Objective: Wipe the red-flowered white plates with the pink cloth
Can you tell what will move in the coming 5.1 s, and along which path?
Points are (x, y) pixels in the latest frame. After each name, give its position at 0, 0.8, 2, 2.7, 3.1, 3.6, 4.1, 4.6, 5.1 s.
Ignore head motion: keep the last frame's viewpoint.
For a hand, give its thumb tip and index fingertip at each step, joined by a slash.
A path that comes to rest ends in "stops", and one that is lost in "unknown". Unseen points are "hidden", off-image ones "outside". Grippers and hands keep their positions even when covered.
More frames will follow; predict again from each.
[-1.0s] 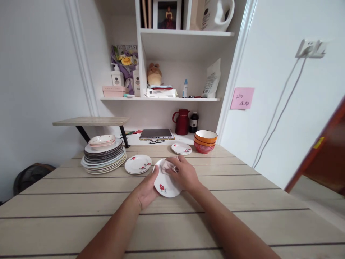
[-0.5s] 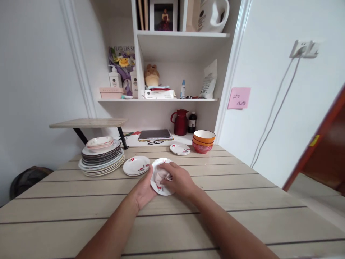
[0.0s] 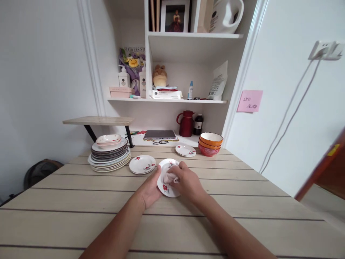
pink cloth: (170, 177) (170, 169) (177, 166) (178, 170) (169, 170) (166, 181) (168, 183) (176, 179) (178, 168)
right hand: (173, 183)/(169, 174) (171, 174)/(172, 167) (177, 172)/(178, 165) (182, 176)/(180, 169) (172, 174)/(171, 165) (172, 185)/(167, 175) (174, 187)/(168, 178) (181, 184)/(178, 176) (181, 174)/(180, 167)

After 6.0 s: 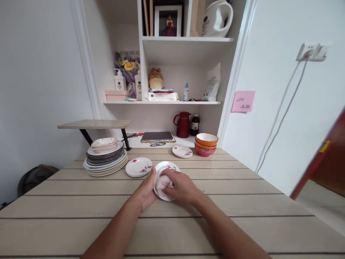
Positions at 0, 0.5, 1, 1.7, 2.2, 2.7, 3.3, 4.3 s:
small white plate with red flowers: (167, 180) (167, 181) (167, 180) (168, 179) (163, 176) (163, 177) (161, 174) (164, 176)
pink cloth: (163, 183) (166, 179) (170, 171) (159, 181) (160, 180) (164, 182) (158, 183) (169, 169)
left hand: (159, 168)/(169, 168) (159, 168)/(168, 168) (158, 168)/(168, 168) (158, 167)/(169, 169) (156, 167)/(167, 167) (156, 166)/(168, 167) (154, 166)/(162, 164) (157, 167)/(162, 162)
right hand: (167, 189)/(163, 178) (173, 186)/(169, 175) (176, 179)/(171, 165) (160, 185)/(160, 169) (167, 182)/(161, 175) (170, 185)/(163, 177) (167, 187)/(160, 178) (174, 176)/(171, 161)

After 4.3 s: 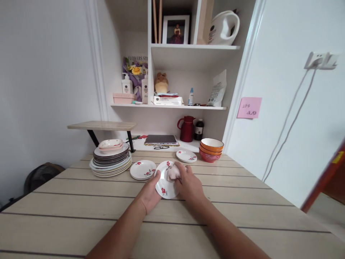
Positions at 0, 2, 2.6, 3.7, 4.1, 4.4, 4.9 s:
small white plate with red flowers: (168, 180) (170, 177) (172, 178) (168, 184) (169, 188) stops
right hand: (179, 180)/(175, 165) (178, 171)/(172, 171) (177, 176)/(174, 171) (174, 171)/(169, 171) (173, 173)/(167, 172) stops

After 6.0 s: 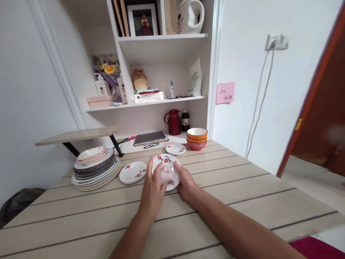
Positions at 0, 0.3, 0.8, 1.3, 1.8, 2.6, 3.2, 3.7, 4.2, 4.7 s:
small white plate with red flowers: (165, 172) (166, 170) (163, 176) (164, 175) (163, 175) (163, 177) (164, 177) (166, 174) (168, 171) (163, 180)
pink cloth: (167, 174) (167, 176) (163, 175) (166, 177) (169, 182) (167, 181) (166, 174) (162, 174) (167, 177) (164, 171)
left hand: (163, 181)/(164, 166) (160, 181)/(164, 169) (154, 182)/(159, 170) (157, 182)/(162, 168) (166, 187)/(168, 173) (158, 185)/(164, 171) (155, 181)/(160, 167) (152, 181)/(158, 165) (166, 184)/(169, 171) (162, 180)/(171, 171)
right hand: (174, 162)/(168, 163) (175, 161)/(169, 163) (168, 163)/(164, 166) (171, 163)/(166, 165) (170, 163)/(166, 166) (169, 163)/(165, 166) (171, 163)/(164, 166) (174, 162)/(168, 164) (177, 160)/(171, 161) (167, 165)/(162, 170)

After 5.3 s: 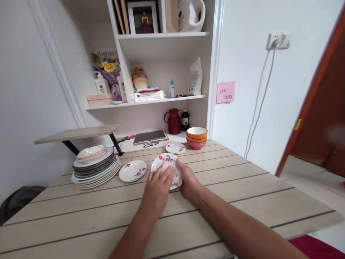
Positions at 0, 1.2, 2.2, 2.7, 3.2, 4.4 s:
small white plate with red flowers: (167, 170) (161, 181) (166, 172) (164, 177) (162, 174) (162, 173)
pink cloth: (172, 175) (155, 165) (164, 172) (158, 168) (169, 176) (182, 189)
left hand: (166, 182)/(175, 171) (156, 177)/(163, 168) (163, 179)/(170, 174) (156, 175)/(163, 166) (169, 183)/(176, 175) (169, 187)/(179, 176)
right hand: (176, 159)/(169, 163) (166, 165)/(161, 168) (174, 161)/(168, 164) (169, 164)/(163, 166) (169, 164)/(164, 168) (169, 163)/(169, 170)

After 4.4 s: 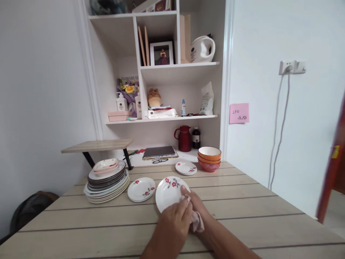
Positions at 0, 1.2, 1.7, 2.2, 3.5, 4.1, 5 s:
small white plate with red flowers: (172, 196) (176, 200) (183, 191) (174, 201) (177, 196) (179, 194) (175, 200)
pink cloth: (195, 219) (174, 202) (178, 186) (178, 192) (180, 198) stops
left hand: (181, 214)/(192, 203) (162, 198)/(166, 195) (163, 197)/(163, 181) (169, 209)/(181, 194) (170, 211)/(174, 201) (167, 209)/(172, 197) (162, 205)/(169, 199)
right hand: (180, 184)/(180, 193) (180, 188)/(174, 189) (189, 181)/(183, 180) (180, 186)/(176, 190) (185, 184)/(179, 188) (187, 184)/(181, 186) (182, 186)/(176, 189)

